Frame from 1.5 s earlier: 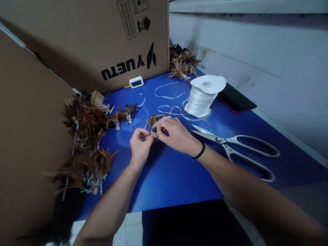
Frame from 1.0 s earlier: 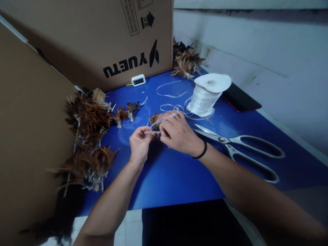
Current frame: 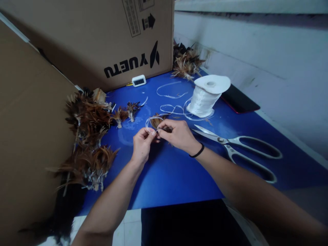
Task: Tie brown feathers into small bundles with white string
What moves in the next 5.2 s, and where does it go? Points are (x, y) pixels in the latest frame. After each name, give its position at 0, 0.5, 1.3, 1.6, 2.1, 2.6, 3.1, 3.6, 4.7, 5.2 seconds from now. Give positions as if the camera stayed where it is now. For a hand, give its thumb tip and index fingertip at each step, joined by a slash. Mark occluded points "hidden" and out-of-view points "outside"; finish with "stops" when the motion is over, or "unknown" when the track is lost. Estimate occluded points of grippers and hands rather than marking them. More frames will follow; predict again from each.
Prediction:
small brown feather bundle tied with string: (162, 128) (161, 128) (159, 134) (162, 134) (159, 138) (155, 145) (154, 149) (152, 136) (150, 119) (152, 118)
large silver scissors: (235, 148) (235, 148) (235, 148) (235, 148) (235, 148) (235, 148) (235, 148) (235, 148) (230, 146) (229, 167)
short piece of white string: (151, 121) (143, 121) (144, 120) (143, 122) (140, 123) (141, 123) (150, 123) (156, 119) (162, 122) (163, 123)
left hand: (157, 132)/(155, 132) (150, 128)/(148, 129) (152, 129)/(149, 129) (153, 129)/(149, 130) (152, 128)/(147, 132) (151, 129)/(146, 132) (157, 130)/(152, 132) (147, 126)/(146, 127) (152, 128)/(154, 132) (155, 131)/(157, 135)
right hand: (160, 131)/(159, 132) (158, 132)/(156, 129) (158, 133)/(157, 133) (158, 129)/(160, 129) (158, 134)/(157, 136) (157, 137)/(157, 141) (156, 135)/(157, 136) (163, 125)/(165, 125) (236, 148)/(233, 146) unknown

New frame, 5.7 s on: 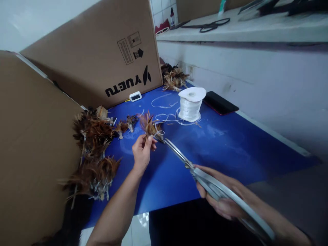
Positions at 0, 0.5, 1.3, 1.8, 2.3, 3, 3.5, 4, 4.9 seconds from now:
small brown feather bundle tied with string: (148, 126) (149, 125) (151, 124) (153, 125) (155, 126) (155, 126) (156, 126) (154, 127) (120, 129)
large silver scissors: (208, 182) (192, 178) (187, 171) (188, 170) (187, 172) (192, 171) (192, 173) (210, 157) (205, 141)
short piece of white string: (160, 133) (167, 135) (170, 132) (173, 131) (170, 130) (171, 129) (178, 134) (185, 143) (185, 143)
left hand: (151, 137)/(153, 141) (152, 138)/(153, 140) (154, 140)/(152, 140) (155, 140)/(154, 141) (156, 140)/(155, 143) (159, 140)/(155, 143) (160, 141)/(156, 143) (156, 138)/(153, 140) (123, 140)/(120, 138)
right hand: (214, 198)/(196, 168) (191, 175)/(179, 173) (181, 170)/(177, 171) (180, 168)/(175, 167) (179, 169)/(175, 170) (187, 167)/(176, 167) (182, 169)/(179, 172) (211, 162)/(204, 149) (199, 147)/(195, 141)

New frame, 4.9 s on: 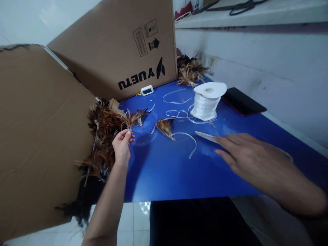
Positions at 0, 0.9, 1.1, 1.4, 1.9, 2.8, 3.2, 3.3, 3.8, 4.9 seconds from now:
large silver scissors: (218, 141) (237, 148) stops
small tuft of brown feathers: hidden hidden hidden hidden hidden hidden (179, 116) (183, 111) (172, 120) (174, 125)
left hand: (131, 132)/(129, 130) (130, 124)/(126, 124) (142, 125)/(139, 126) (170, 130)/(168, 133) (173, 131)/(169, 135) (171, 130)/(169, 135) (169, 129)/(166, 135) (170, 130)/(167, 136) (169, 130)/(172, 135) (170, 132)/(170, 133)
right hand: (210, 147)/(206, 140) (170, 132)/(172, 131) (169, 130)/(172, 132) (170, 128)/(172, 131) (172, 130)/(174, 130) (172, 126)/(175, 129) (176, 120)/(179, 124) (178, 117)/(181, 121) (171, 125)/(175, 130) (170, 128)/(171, 129)

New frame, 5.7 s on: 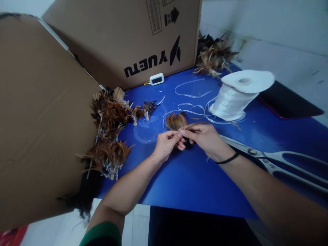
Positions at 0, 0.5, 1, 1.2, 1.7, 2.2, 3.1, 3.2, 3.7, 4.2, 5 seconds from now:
small tuft of brown feathers: (189, 127) (193, 122) (193, 122) (194, 122) (194, 122) (191, 125) (191, 125) (179, 117) (171, 114) (166, 114) (174, 114)
left hand: (184, 133)/(184, 138) (186, 137)/(187, 134) (184, 135)/(185, 135) (184, 136)/(186, 135) (184, 135)/(184, 137) (183, 132)/(184, 139) (179, 130)/(180, 133) (174, 127)/(175, 128) (169, 124)/(170, 125) (166, 123)/(166, 124) (171, 125)/(170, 126)
right hand: (179, 130)/(181, 132) (182, 129)/(186, 132) (181, 130)/(184, 132) (181, 129)/(185, 132) (181, 128)/(184, 134) (183, 130)/(182, 131) (185, 129)/(183, 127) (187, 127)/(185, 127) (189, 133)/(188, 136) (184, 130)/(180, 128) (186, 125)/(185, 126)

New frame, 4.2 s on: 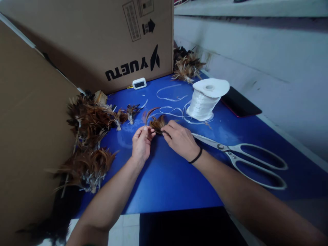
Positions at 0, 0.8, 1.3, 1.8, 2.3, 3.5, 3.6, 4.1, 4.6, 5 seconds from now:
small tuft of brown feathers: (148, 118) (155, 118) (158, 119) (161, 121) (163, 120) (170, 124) stops
left hand: (148, 127)/(148, 128) (153, 129)/(153, 130) (156, 129)/(155, 130) (157, 129)/(158, 129) (157, 129)/(159, 130) (159, 130)/(161, 131) (159, 130)/(161, 132) (160, 132)/(161, 137) (161, 133)/(164, 135) (162, 133)/(163, 138)
right hand: (165, 132)/(162, 131) (168, 127)/(166, 128) (172, 119)/(176, 123) (164, 125)/(167, 128) (164, 126)/(167, 128) (164, 129)/(166, 128) (163, 129)/(166, 129) (159, 134)/(157, 130) (161, 131)/(161, 131) (161, 131)/(164, 136)

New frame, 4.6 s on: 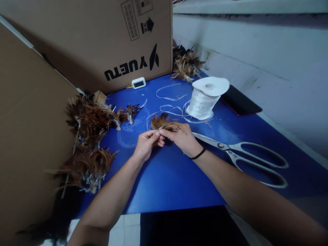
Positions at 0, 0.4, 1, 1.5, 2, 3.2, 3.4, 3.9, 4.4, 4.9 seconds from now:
small tuft of brown feathers: (168, 126) (168, 124) (169, 123) (171, 121) (170, 122) (149, 117) (150, 117) (151, 118) (158, 123) (160, 123)
left hand: (161, 133)/(163, 134) (161, 133)/(163, 137) (161, 133)/(164, 137) (161, 134)/(163, 134) (160, 134)/(163, 135) (151, 127)/(151, 129) (152, 128)/(151, 129) (153, 128)/(152, 131) (158, 131)/(158, 134) (159, 132)/(158, 134)
right hand: (160, 130)/(161, 130) (160, 130)/(164, 135) (159, 130)/(164, 136) (161, 128)/(169, 134) (161, 129)/(166, 134) (168, 129)/(167, 131) (167, 128)/(167, 128) (166, 125)/(167, 126) stops

